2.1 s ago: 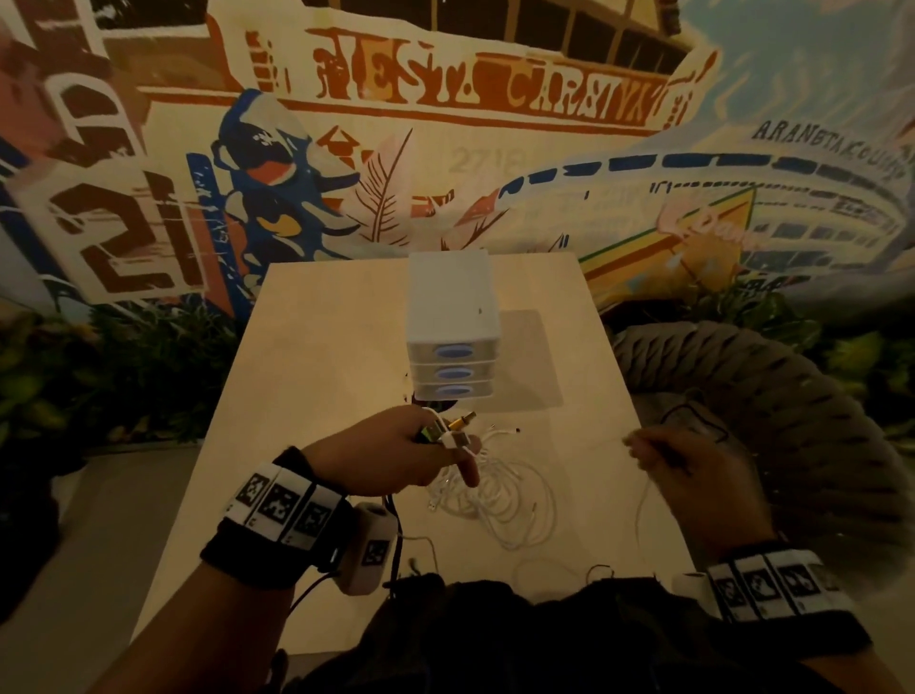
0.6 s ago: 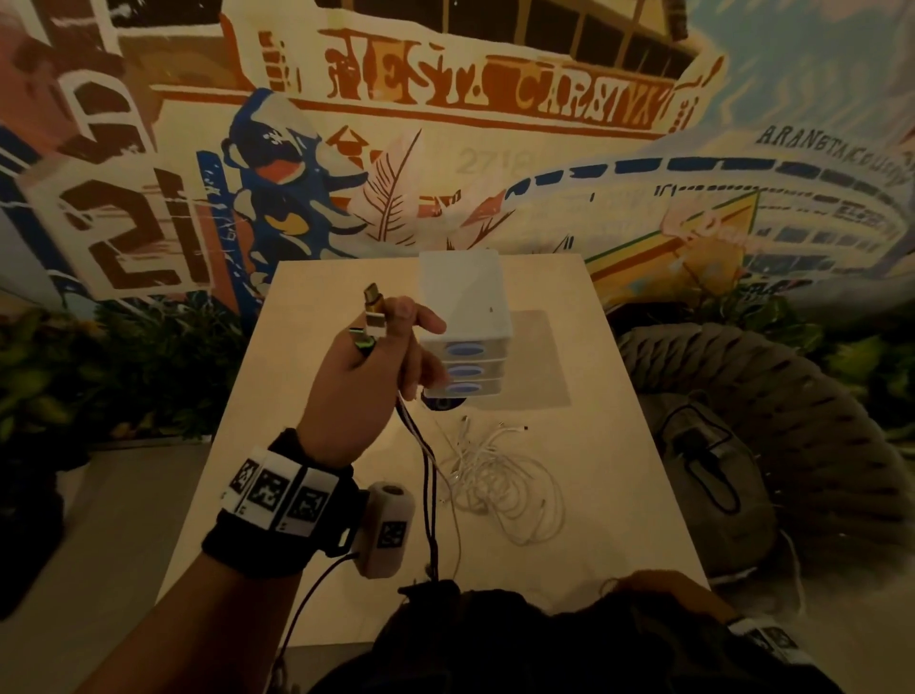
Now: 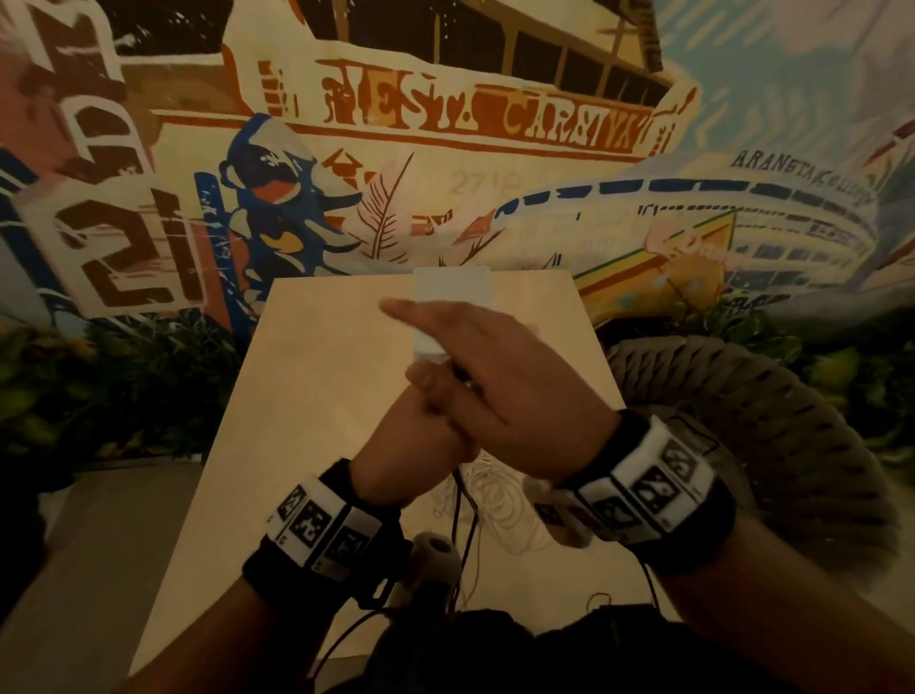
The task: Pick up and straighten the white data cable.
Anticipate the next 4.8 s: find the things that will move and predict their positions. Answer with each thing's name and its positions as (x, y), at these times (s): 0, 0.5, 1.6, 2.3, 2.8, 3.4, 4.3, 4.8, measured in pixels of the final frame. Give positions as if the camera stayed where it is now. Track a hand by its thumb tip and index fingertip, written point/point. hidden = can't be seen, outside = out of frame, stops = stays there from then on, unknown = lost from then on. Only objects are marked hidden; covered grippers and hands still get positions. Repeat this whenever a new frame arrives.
bundle of black and white cables: (460, 484) (442, 496) (436, 418) (405, 442) (395, 483) (374, 539) (383, 534) (413, 525)
white data cable: (503, 504) (503, 504) (503, 504) (503, 504) (503, 504) (481, 480) (462, 456) (468, 455)
left hand: (479, 413)/(484, 380) (462, 404)/(468, 421) (433, 359)/(472, 378) (366, 311)/(387, 348) (377, 358)/(355, 407) (382, 438)/(358, 475) (386, 445)/(407, 453) (451, 440)/(445, 450)
right hand: (417, 361)/(393, 300) (418, 374)/(399, 329) (432, 435)/(450, 465) (582, 586)/(608, 620) (567, 588)/(568, 574) (451, 434)/(476, 441) (454, 402)/(453, 409) (444, 411)/(445, 415)

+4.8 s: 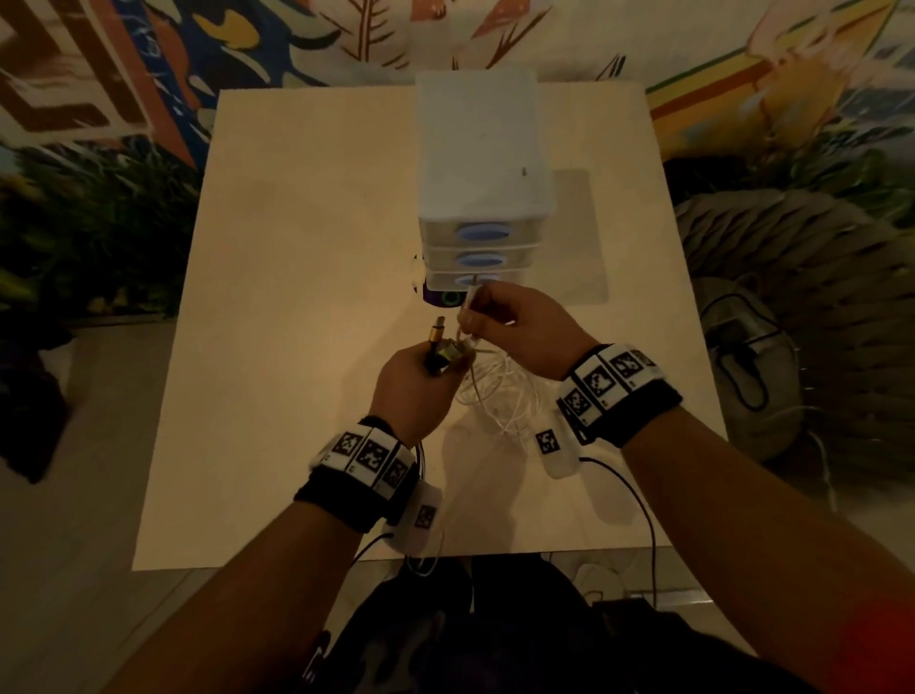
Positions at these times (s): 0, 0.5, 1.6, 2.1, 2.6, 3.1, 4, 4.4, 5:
bundle of black and white cables: (420, 451) (420, 447) (419, 475) (418, 463) (400, 454) (453, 335) (390, 421) (466, 323) (405, 420)
white data cable: (496, 386) (494, 390) (532, 395) (518, 396) (524, 389) (538, 385) (515, 372) (529, 361) (494, 364)
left hand: (469, 348)/(461, 356) (458, 344)/(463, 345) (498, 400)/(495, 360) (459, 357)/(463, 383) (441, 327)/(438, 369) (489, 344)/(464, 323) (394, 271)/(417, 304) (506, 328)/(484, 315) (419, 245)/(422, 309)
right hand: (461, 312)/(463, 315) (477, 355)/(482, 343) (548, 299)/(551, 298) (530, 357)/(531, 343) (530, 327)/(542, 345) (551, 275)/(552, 287) (546, 308)/(550, 340) (522, 254)/(522, 281) (498, 353)/(499, 356)

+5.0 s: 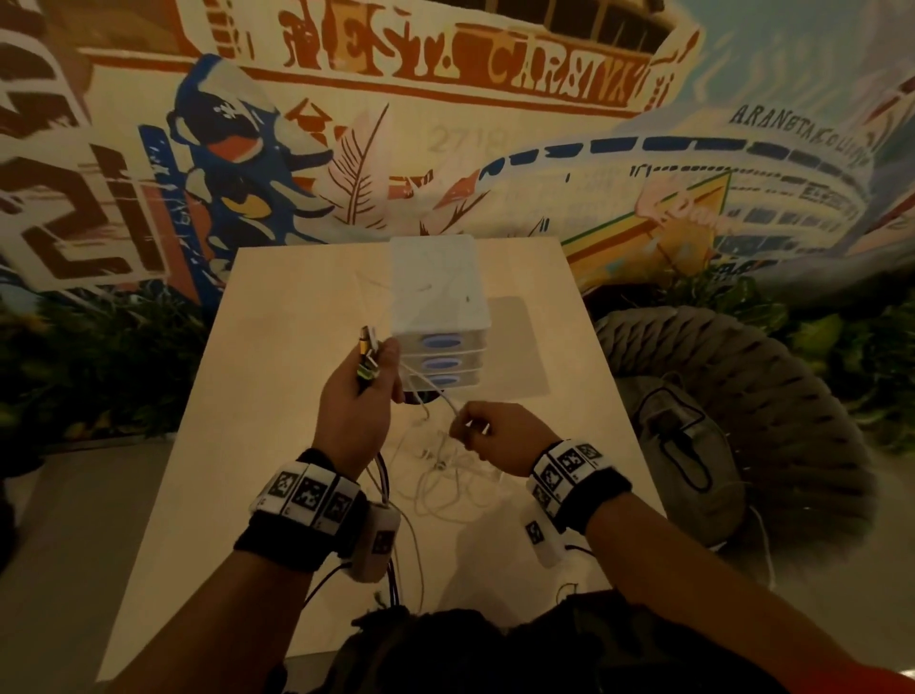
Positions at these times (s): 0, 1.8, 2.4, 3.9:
bundle of black and white cables: (380, 469) (368, 458) (350, 471) (423, 457)
white data cable: (443, 422) (429, 461) (447, 399) (534, 415)
left hand: (391, 344)/(393, 388) (385, 368)/(420, 375) (368, 379)/(402, 400) (458, 295)/(488, 329)
right hand: (454, 427)/(456, 432) (598, 600)/(590, 598) (480, 399)/(502, 437) (480, 319)/(527, 306)

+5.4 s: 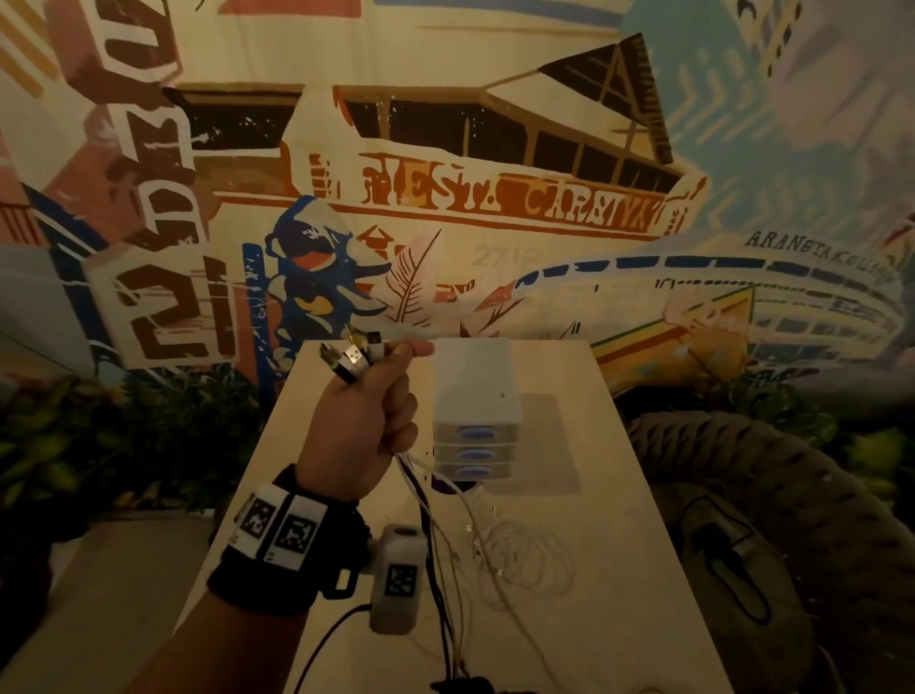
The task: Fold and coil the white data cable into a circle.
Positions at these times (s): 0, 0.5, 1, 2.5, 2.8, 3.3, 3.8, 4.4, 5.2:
bundle of black and white cables: (410, 475) (485, 527) (494, 537) (467, 481) (442, 514) (439, 578) (417, 596) (413, 597) (480, 577)
white data cable: (532, 558) (532, 558) (532, 558) (532, 558) (532, 558) (532, 558) (504, 510) (502, 491) (541, 469)
left hand: (403, 348)/(428, 350) (524, 397)/(541, 436) (507, 459)/(503, 438) (448, 357)/(445, 377) (415, 377)/(382, 423) (430, 452)/(399, 490) (408, 482)/(379, 518) (415, 484)/(381, 521) (499, 462)/(505, 495)

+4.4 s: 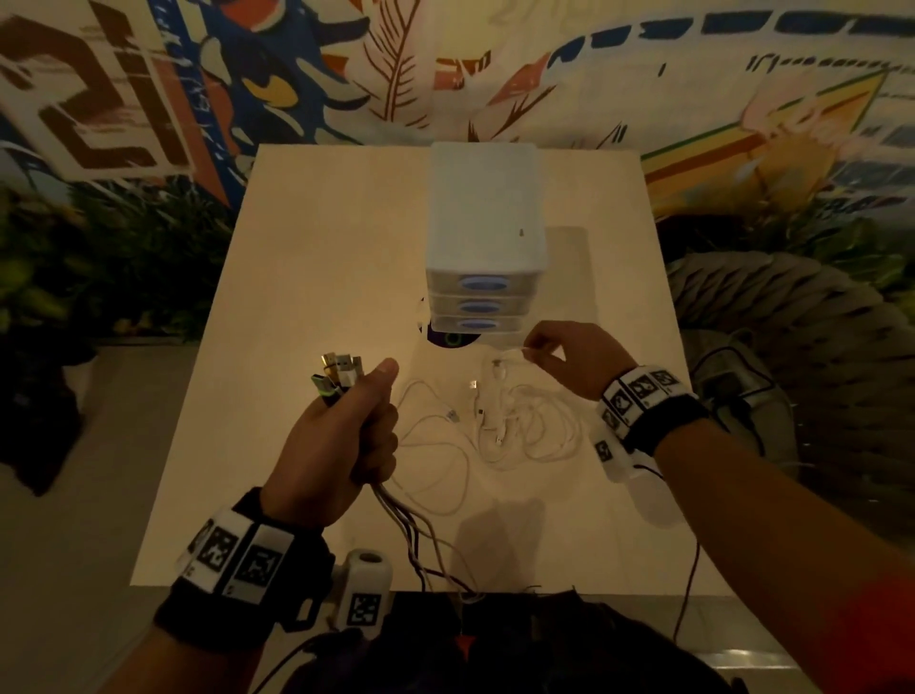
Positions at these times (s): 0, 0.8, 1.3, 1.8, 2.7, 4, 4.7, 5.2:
bundle of black and white cables: (392, 507) (478, 478) (492, 465) (456, 434) (458, 433) (470, 514) (471, 445) (435, 459)
white data cable: (518, 412) (554, 439) (549, 404) (539, 382) (557, 542) hidden hidden hidden
left hand: (392, 368)/(349, 414) (512, 339)/(516, 380) (515, 323)/(524, 326) (409, 284)/(433, 287) (414, 236)/(414, 298) (483, 396)/(505, 383) (483, 302)/(499, 340) (398, 330)/(419, 328)
right hand: (528, 352)/(530, 349) (548, 375)/(538, 358) (543, 381)/(540, 314) (582, 363)/(585, 395) (628, 620)/(614, 580) (399, 368)/(364, 348) (423, 439)/(433, 465) (499, 538)/(537, 559)

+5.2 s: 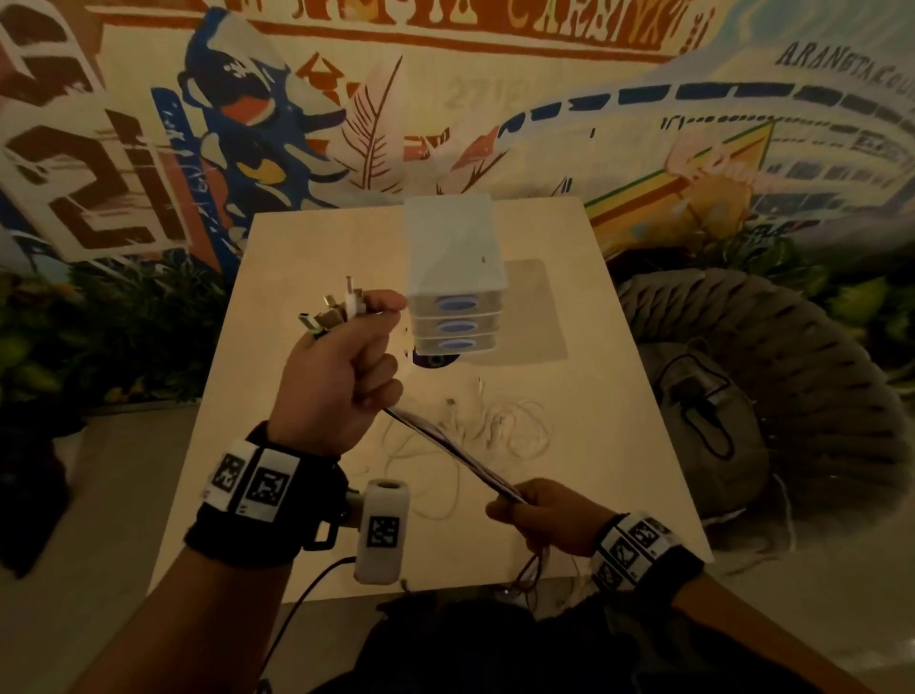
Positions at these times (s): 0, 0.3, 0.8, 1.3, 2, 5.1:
bundle of black and white cables: (425, 429) (406, 434) (394, 455) (371, 483) (369, 492) hidden
white data cable: (500, 426) (500, 426) (500, 426) (465, 440) (466, 407) hidden
left hand: (387, 317)/(403, 308) (366, 319)/(377, 312) (379, 359)/(385, 351) (366, 396)/(374, 390) (363, 408)/(378, 399) unknown
right hand: (488, 511)/(523, 524) (526, 549)/(562, 574) (534, 537)/(532, 511) (435, 413)/(457, 407) (460, 364)/(466, 377) unknown

